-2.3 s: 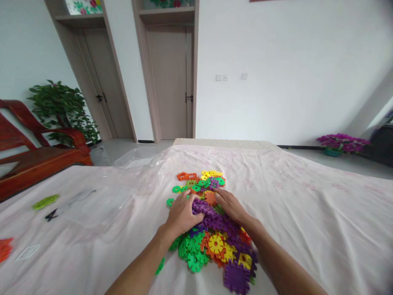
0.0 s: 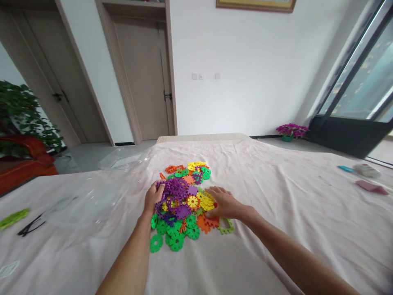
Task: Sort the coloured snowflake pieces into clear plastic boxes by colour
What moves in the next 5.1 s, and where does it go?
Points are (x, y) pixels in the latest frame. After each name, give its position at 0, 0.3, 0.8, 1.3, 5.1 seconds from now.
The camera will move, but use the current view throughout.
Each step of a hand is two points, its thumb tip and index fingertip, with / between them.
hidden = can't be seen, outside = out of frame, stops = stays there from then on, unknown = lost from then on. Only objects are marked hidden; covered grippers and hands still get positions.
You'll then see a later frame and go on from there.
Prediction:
left hand: (163, 184)/(165, 181) (164, 185)/(165, 181) (163, 183)/(166, 180) (161, 180)/(165, 178) (174, 180)/(175, 180)
right hand: (208, 220)/(204, 191) (198, 201)/(199, 190) (195, 181)/(199, 187) (197, 167)/(197, 165) (188, 202)/(182, 178)

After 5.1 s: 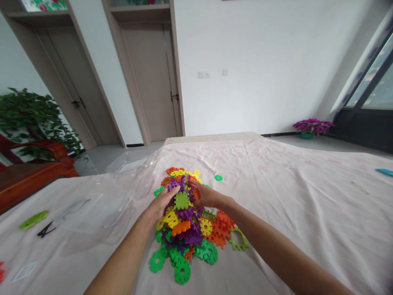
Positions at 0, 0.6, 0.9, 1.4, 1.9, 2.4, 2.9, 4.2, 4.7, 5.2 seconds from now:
pile of coloured plastic snowflake pieces: (186, 220) (189, 222) (190, 223) (187, 214) (188, 213) (188, 212) (189, 210) (183, 196) (186, 195) (186, 194)
left hand: (180, 187)/(181, 186) (181, 185)/(180, 173) (169, 275)/(178, 209) (175, 223)/(178, 192) (185, 192)/(170, 168) (182, 208)/(176, 182) (186, 184)/(183, 164) (188, 184)/(182, 171) (188, 178)/(178, 169) (191, 180)/(186, 174)
right hand: (195, 211)/(188, 184) (192, 192)/(190, 171) (223, 261)/(197, 203) (188, 215)/(186, 188) (192, 181)/(194, 169) (195, 201)/(194, 177) (191, 182)/(187, 172) (200, 178)/(194, 179) (208, 185)/(206, 180) (198, 191)/(204, 173)

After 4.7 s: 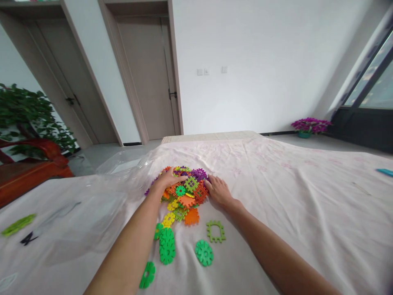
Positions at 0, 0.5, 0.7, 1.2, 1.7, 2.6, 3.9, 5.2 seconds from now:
pile of coloured plastic snowflake pieces: (182, 197) (182, 197) (182, 198) (185, 203) (184, 206) (185, 200) (182, 194) (182, 196)
left hand: (185, 179)/(175, 169) (187, 182)/(183, 175) (188, 184)/(185, 176) (186, 222)/(181, 185) (183, 238)/(175, 203) (201, 215)/(200, 195) (177, 224)/(182, 202) (182, 183)/(182, 180)
right hand: (206, 187)/(204, 181) (195, 193)/(202, 174) (193, 196)/(200, 172) (206, 182)/(204, 174) (204, 184)/(201, 177) (211, 180)/(203, 175) (207, 183)/(202, 180) (197, 183)/(194, 176)

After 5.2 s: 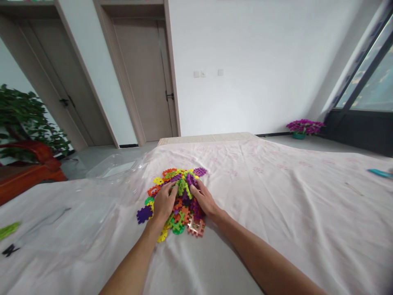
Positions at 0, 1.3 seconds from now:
pile of coloured plastic snowflake pieces: (177, 200) (181, 211)
left hand: (177, 186)/(177, 182) (186, 174)/(181, 171)
right hand: (191, 186)/(189, 179) (202, 181)/(194, 182)

